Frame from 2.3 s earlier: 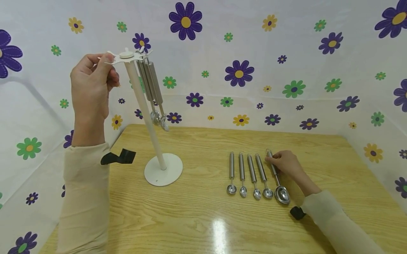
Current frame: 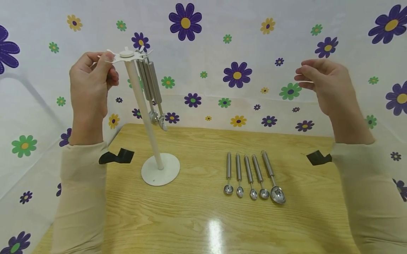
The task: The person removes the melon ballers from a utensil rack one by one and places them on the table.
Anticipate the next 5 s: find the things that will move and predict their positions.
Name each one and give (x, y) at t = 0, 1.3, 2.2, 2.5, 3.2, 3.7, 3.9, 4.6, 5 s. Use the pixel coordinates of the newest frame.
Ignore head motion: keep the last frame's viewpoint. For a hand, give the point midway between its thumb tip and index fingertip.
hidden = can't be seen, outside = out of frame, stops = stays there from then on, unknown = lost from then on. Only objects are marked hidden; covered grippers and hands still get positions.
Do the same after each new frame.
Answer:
large steel melon baller: (156, 95) (156, 95) (156, 95) (156, 95) (157, 96) (176, 88) (180, 89) (184, 118) (189, 138)
right hand: (297, 67) (217, 73) (165, 75) (154, 75) (151, 82) (172, 77) (176, 77) (181, 106) (185, 124)

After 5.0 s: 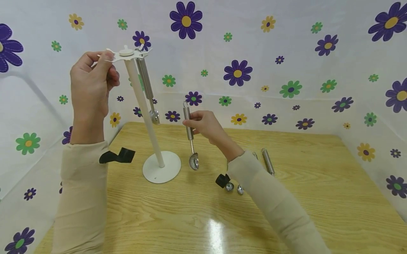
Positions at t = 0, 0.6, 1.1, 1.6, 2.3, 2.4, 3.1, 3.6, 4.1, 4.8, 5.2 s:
large steel melon baller: (190, 135) (194, 153) (194, 158) (204, 158) (238, 160) (244, 160) (275, 166) (286, 170) (286, 172) stops
right hand: (186, 122) (190, 138) (190, 143) (200, 144) (234, 144) (239, 145) (267, 150) (277, 154) (276, 155) (275, 159) (274, 161)

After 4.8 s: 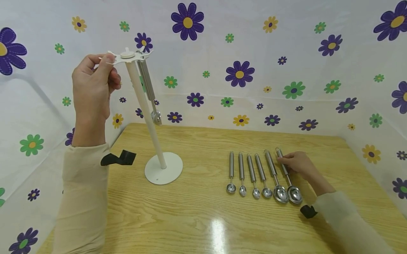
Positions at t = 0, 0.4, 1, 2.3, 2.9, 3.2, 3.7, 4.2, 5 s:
right hand: (277, 160) (276, 163) (282, 149) (320, 57) (287, 59) (263, 60) (223, 66) (187, 70) (148, 74)

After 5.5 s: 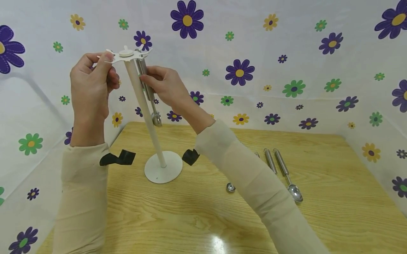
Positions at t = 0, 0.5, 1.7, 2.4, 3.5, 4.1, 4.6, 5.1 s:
large steel melon baller: (149, 90) (153, 91) (195, 92) (198, 144) (200, 160) (216, 161) (237, 162) (264, 164)
right hand: (144, 75) (147, 75) (190, 75) (194, 126) (196, 144) (212, 145) (231, 145) (258, 146)

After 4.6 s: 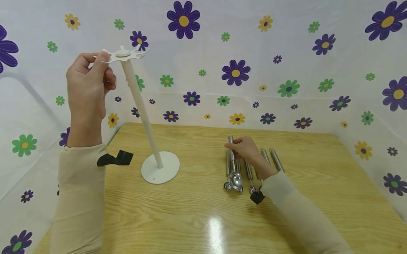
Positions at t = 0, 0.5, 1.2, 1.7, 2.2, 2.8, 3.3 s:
large steel melon baller: (233, 162) (261, 163) (288, 166) (298, 168) (295, 171) stops
right hand: (228, 145) (254, 145) (279, 148) (287, 150) (284, 154) (284, 157) (284, 159)

